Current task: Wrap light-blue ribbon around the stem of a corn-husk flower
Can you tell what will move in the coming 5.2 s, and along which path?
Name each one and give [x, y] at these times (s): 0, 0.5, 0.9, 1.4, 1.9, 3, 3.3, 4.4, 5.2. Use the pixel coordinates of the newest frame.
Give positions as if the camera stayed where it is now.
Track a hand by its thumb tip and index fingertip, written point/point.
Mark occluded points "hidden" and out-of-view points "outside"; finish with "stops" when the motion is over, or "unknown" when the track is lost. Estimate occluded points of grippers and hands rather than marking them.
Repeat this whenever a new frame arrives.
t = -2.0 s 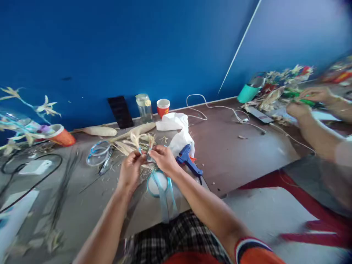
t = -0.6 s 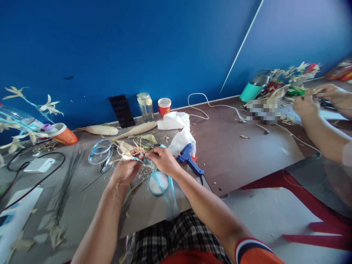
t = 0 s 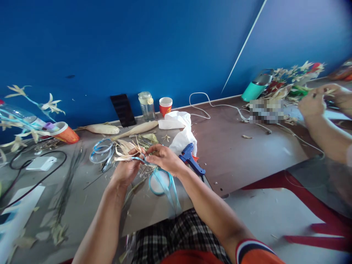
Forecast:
corn-husk flower with wire stem: [132, 154] [135, 152] [136, 152] [137, 152] [139, 149] [144, 145] stops
right hand: [145, 158]/[147, 155] [146, 165]/[149, 166] [147, 166]/[148, 167] [149, 167]/[150, 169] [147, 162]/[146, 164] [144, 155]/[147, 159] [144, 155]/[147, 158] [149, 154]/[147, 157] [148, 155]/[146, 158]

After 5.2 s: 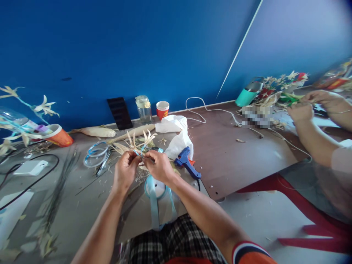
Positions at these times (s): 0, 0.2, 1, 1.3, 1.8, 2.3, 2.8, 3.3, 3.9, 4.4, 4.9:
blue hot glue gun: [186, 161] [186, 161] [186, 161] [186, 161] [185, 158] [192, 156] [175, 165] [162, 169] [160, 172] stops
right hand: [144, 159]/[142, 162] [145, 158]/[142, 161] [152, 144]/[151, 139] [171, 150]/[171, 141] [184, 170]/[189, 160] [196, 172]/[193, 159] [173, 184]/[170, 170] [163, 186]/[163, 181] [158, 189]/[158, 180] stops

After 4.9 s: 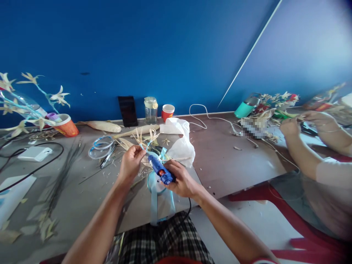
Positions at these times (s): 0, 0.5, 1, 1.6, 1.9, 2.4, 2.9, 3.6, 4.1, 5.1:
blue hot glue gun: [161, 169] [161, 169] [160, 171] [160, 172] [159, 171] [159, 173] [160, 173] [186, 156] [189, 159] [189, 159]
right hand: [163, 183]/[161, 172] [163, 182]/[162, 172] [162, 183]/[161, 173] [163, 183]/[163, 176] [162, 182]/[162, 175] [162, 184]/[162, 175] [163, 183]/[162, 175] [186, 164]/[189, 159] [151, 151]/[150, 156] [150, 162]/[148, 166]

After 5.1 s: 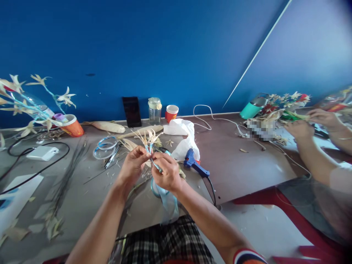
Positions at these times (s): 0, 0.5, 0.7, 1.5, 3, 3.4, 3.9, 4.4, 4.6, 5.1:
corn-husk flower with wire stem: [149, 144] [149, 144] [145, 145] [151, 145] [149, 145] [150, 144] [149, 142] [151, 142] [154, 143] [160, 143]
left hand: [151, 155]/[147, 156] [154, 155]/[152, 147] [154, 154]/[149, 153] [152, 153]/[152, 151] [156, 156]/[156, 155] [156, 155]/[155, 155] [153, 154]/[151, 153] [153, 153]/[151, 153] [155, 156]/[153, 155] [155, 158]/[156, 158]
right hand: [155, 164]/[153, 169] [155, 164]/[156, 168] [154, 162]/[155, 166] [158, 154]/[157, 156] [159, 152]/[159, 154] [160, 151]/[159, 152] [157, 153]/[159, 155] [161, 154]/[158, 157] [159, 153]/[159, 156] [162, 150]/[159, 150]

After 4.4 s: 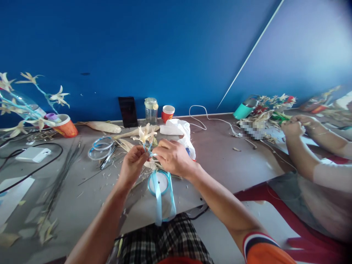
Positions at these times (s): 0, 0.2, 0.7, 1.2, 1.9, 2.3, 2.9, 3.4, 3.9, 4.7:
corn-husk flower with wire stem: [148, 142] [151, 143] [156, 143] [161, 147] [147, 140] [141, 140] [139, 141] [142, 140] [142, 139] [139, 141]
left hand: [150, 153]/[148, 153] [152, 155]/[150, 155] [152, 158]/[153, 157] [154, 161]/[154, 163] [144, 154]/[141, 150] [144, 153]/[141, 150] [146, 155]/[144, 151] [146, 154]/[143, 151] stops
right hand: [158, 153]/[155, 157] [156, 152]/[156, 156] [159, 149]/[156, 149] [159, 148]/[159, 146] unknown

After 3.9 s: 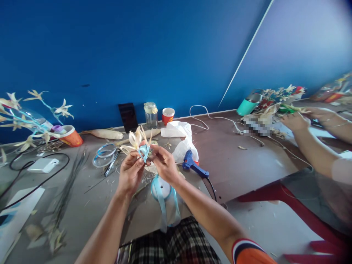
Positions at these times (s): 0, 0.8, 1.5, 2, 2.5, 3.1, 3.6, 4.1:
corn-husk flower with wire stem: [141, 144] [139, 147] [153, 143] [150, 146] [150, 148] [152, 148] [151, 149] [147, 146]
left hand: [145, 160]/[142, 157] [145, 158]/[141, 155] [148, 156]/[149, 152] [152, 158]/[151, 155] [158, 162]/[153, 158] [158, 162]/[156, 161] [161, 162]/[155, 162] [153, 158]/[151, 158]
right hand: [151, 156]/[147, 150] [150, 157]/[145, 155] [155, 149]/[155, 150] [154, 151]/[155, 152] [155, 150]/[156, 151] [157, 149]/[157, 151] [157, 149]/[158, 152] [153, 151]/[153, 152]

